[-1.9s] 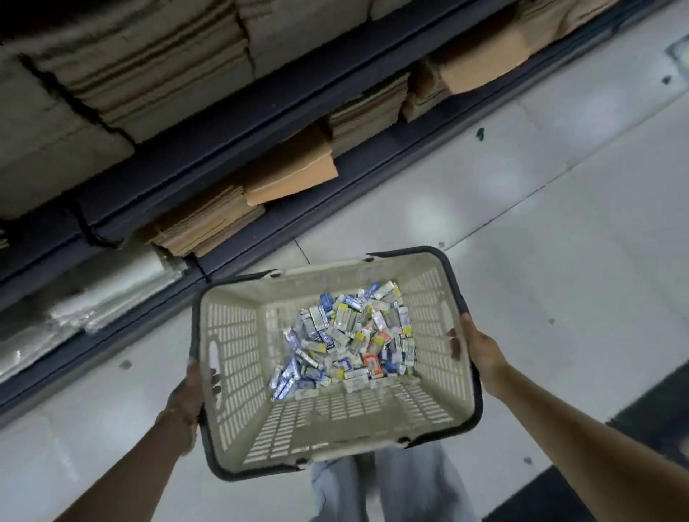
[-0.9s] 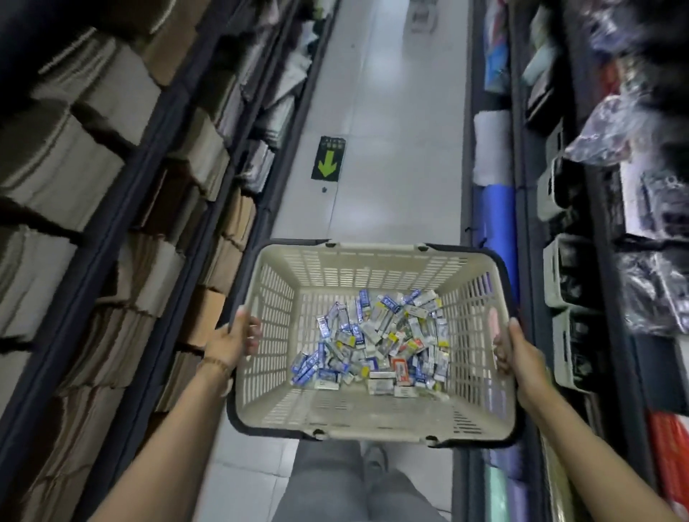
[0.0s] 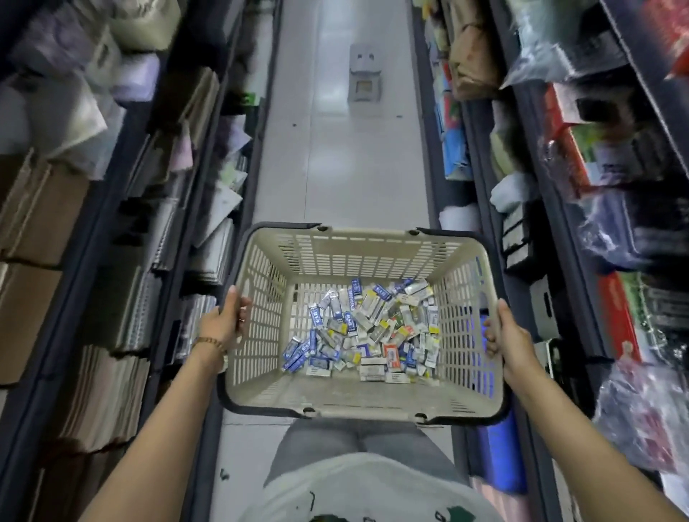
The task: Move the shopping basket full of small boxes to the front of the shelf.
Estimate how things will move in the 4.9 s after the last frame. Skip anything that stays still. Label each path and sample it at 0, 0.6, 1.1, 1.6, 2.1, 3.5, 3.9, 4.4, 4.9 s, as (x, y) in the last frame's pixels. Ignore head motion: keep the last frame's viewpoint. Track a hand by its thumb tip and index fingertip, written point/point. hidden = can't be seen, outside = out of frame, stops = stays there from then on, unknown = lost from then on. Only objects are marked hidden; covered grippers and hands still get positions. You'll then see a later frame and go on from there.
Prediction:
beige shopping basket with black handles: (364, 325) (352, 134) (356, 33) outside outside outside (300, 38) (299, 70) (295, 71)
left hand: (235, 284)/(254, 304) (254, 86)/(267, 105) outside/(285, 13) outside outside (268, 2)/(277, 3) (291, 54)/(298, 54) (289, 90)/(295, 88) (284, 86)/(292, 90)
right hand: (497, 300)/(483, 325) (450, 99)/(439, 117) outside/(427, 2) outside outside outside outside (287, 32)/(295, 36) (283, 30)/(290, 40)

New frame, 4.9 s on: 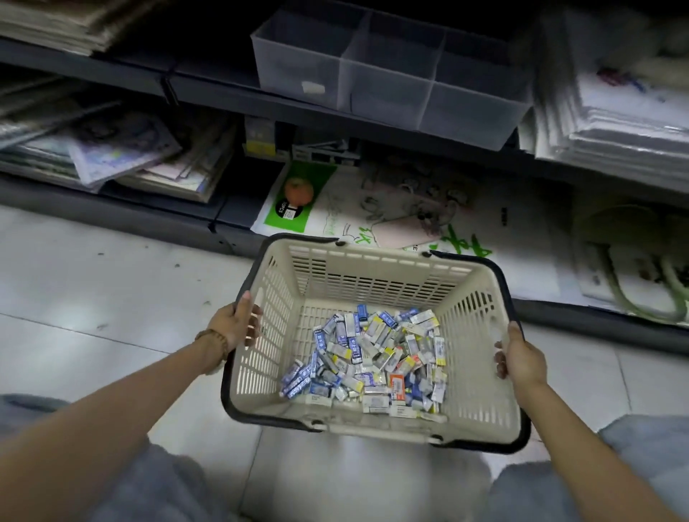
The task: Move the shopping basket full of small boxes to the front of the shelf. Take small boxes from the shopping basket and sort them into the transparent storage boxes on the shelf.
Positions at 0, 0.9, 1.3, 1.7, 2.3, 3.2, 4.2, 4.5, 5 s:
bunch of small white and yellow boxes: hidden hidden (333, 366) (333, 341) (323, 310) (296, 320) (337, 138) (328, 106) (317, 31)
left hand: (249, 289)/(260, 315) (309, 338)/(304, 359) (315, 345)/(316, 355) (326, 330)/(327, 332) (311, 292)/(330, 303) (303, 311)/(308, 311) (352, 110)/(354, 121) (326, 70)/(331, 88) (306, 13)/(310, 22)
right hand: (513, 323)/(494, 346) (350, 391)/(346, 359) (349, 376)/(346, 363) (342, 345)/(334, 331) (334, 312)/(330, 312) (347, 343)/(353, 337) (361, 132)/(352, 126) (336, 89)/(319, 81) outside/(303, 16)

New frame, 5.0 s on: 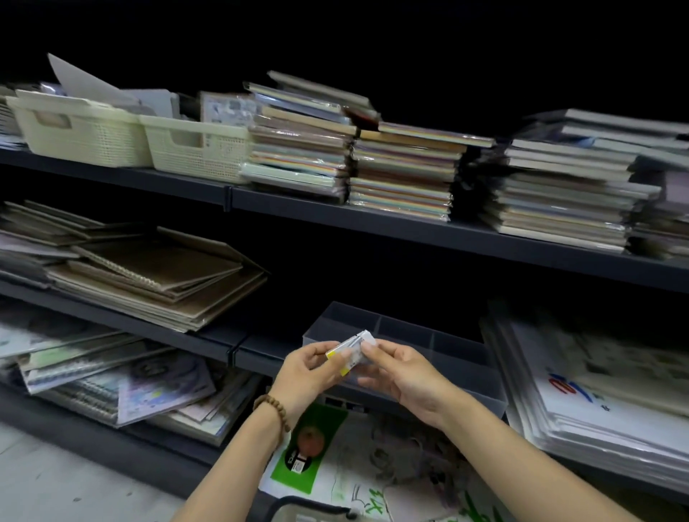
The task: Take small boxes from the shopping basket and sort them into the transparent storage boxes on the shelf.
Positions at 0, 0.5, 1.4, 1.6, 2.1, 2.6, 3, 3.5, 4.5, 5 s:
bunch of small white and yellow boxes: (352, 351) (385, 355) (325, 353) (324, 352) (324, 350) (320, 354) stops
left hand: (349, 352)/(348, 346) (314, 351)/(308, 335) (321, 356)/(318, 346) (319, 358)/(317, 347) (319, 357)/(318, 346) (323, 368)/(314, 353) outside outside outside outside
right hand: (361, 345)/(345, 348) (391, 348)/(381, 340) (316, 356)/(326, 342) (320, 351)/(327, 353) (320, 346)/(323, 358) (354, 328)/(351, 318) outside outside outside outside

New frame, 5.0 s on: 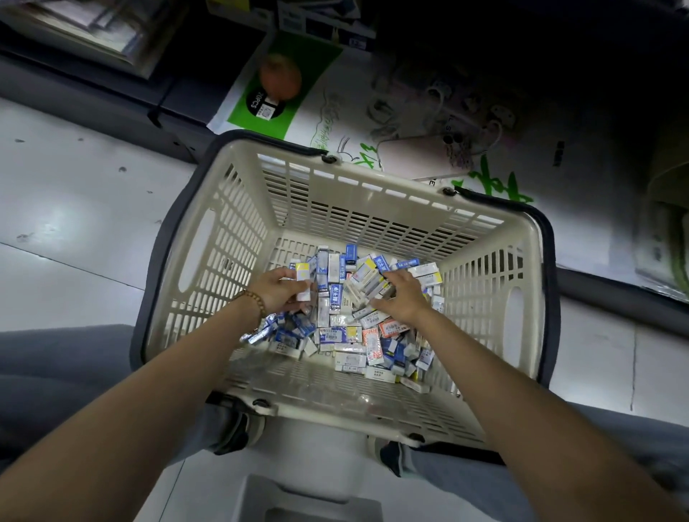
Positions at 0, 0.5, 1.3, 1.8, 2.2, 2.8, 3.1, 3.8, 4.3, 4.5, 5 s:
bunch of small white and yellow boxes: (303, 281) (306, 284) (349, 251) (393, 121) (396, 154) (426, 104) (432, 115) outside outside outside outside
left hand: (309, 284)/(307, 281) (313, 285)/(310, 281) (323, 232)/(333, 255) (426, 65)/(416, 84) (449, 61)/(430, 94) (398, 87)/(394, 70) (444, 51)/(469, 78) outside outside outside outside
right hand: (371, 299)/(381, 273) (361, 308)/(368, 297) (387, 238)/(379, 244) (428, 120)/(421, 108) (425, 133)/(429, 49) (517, 53)/(524, 3) (497, 63)/(492, 32) outside outside outside outside

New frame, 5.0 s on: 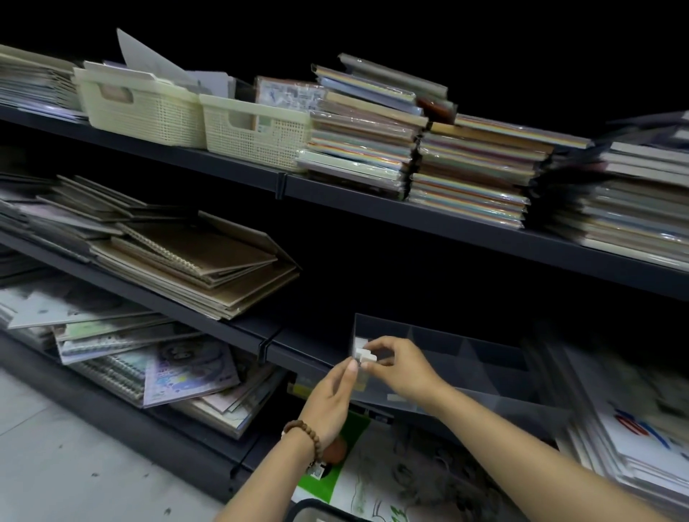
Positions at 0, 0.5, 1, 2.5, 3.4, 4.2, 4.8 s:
bunch of small white and yellow boxes: (365, 365) (361, 371) (360, 371) hidden (353, 375) stops
bunch of small white and yellow boxes: hidden hidden hidden outside outside (394, 505) (429, 496)
left hand: (357, 362)/(363, 351) (352, 360)/(360, 353) (353, 361)/(358, 350) outside outside (420, 494)/(436, 515) (469, 492)/(469, 501)
right hand: (358, 358)/(361, 342) (359, 350)/(369, 348) (357, 350)/(381, 365) outside outside outside/(492, 521) outside

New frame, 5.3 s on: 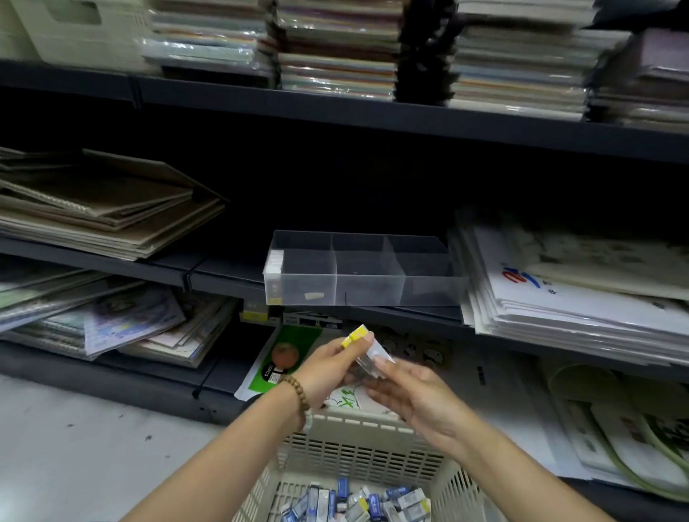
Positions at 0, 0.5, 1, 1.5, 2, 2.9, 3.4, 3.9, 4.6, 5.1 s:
bunch of small white and yellow boxes: (367, 351) (316, 246) (317, 274) (306, 272) (305, 272) (286, 263) hidden hidden hidden hidden
bunch of small white and yellow boxes: hidden hidden hidden hidden hidden hidden outside (340, 513) outside (314, 518)
left hand: (377, 334)/(380, 352) (290, 242)/(293, 235) (256, 250)/(269, 255) (264, 258)/(273, 259) (273, 273)/(272, 263) (334, 492)/(330, 499) (337, 520)/outside (331, 500)/(342, 507) (317, 497)/(334, 519) (311, 502)/(319, 511)
right hand: (373, 362)/(359, 362) (311, 242)/(296, 239) (297, 268)/(313, 250) (289, 259)/(292, 266) (290, 256)/(291, 264) (414, 511)/(419, 510) (405, 520)/outside (353, 508)/(350, 511) (362, 506)/(360, 501) (339, 507)/(350, 485)

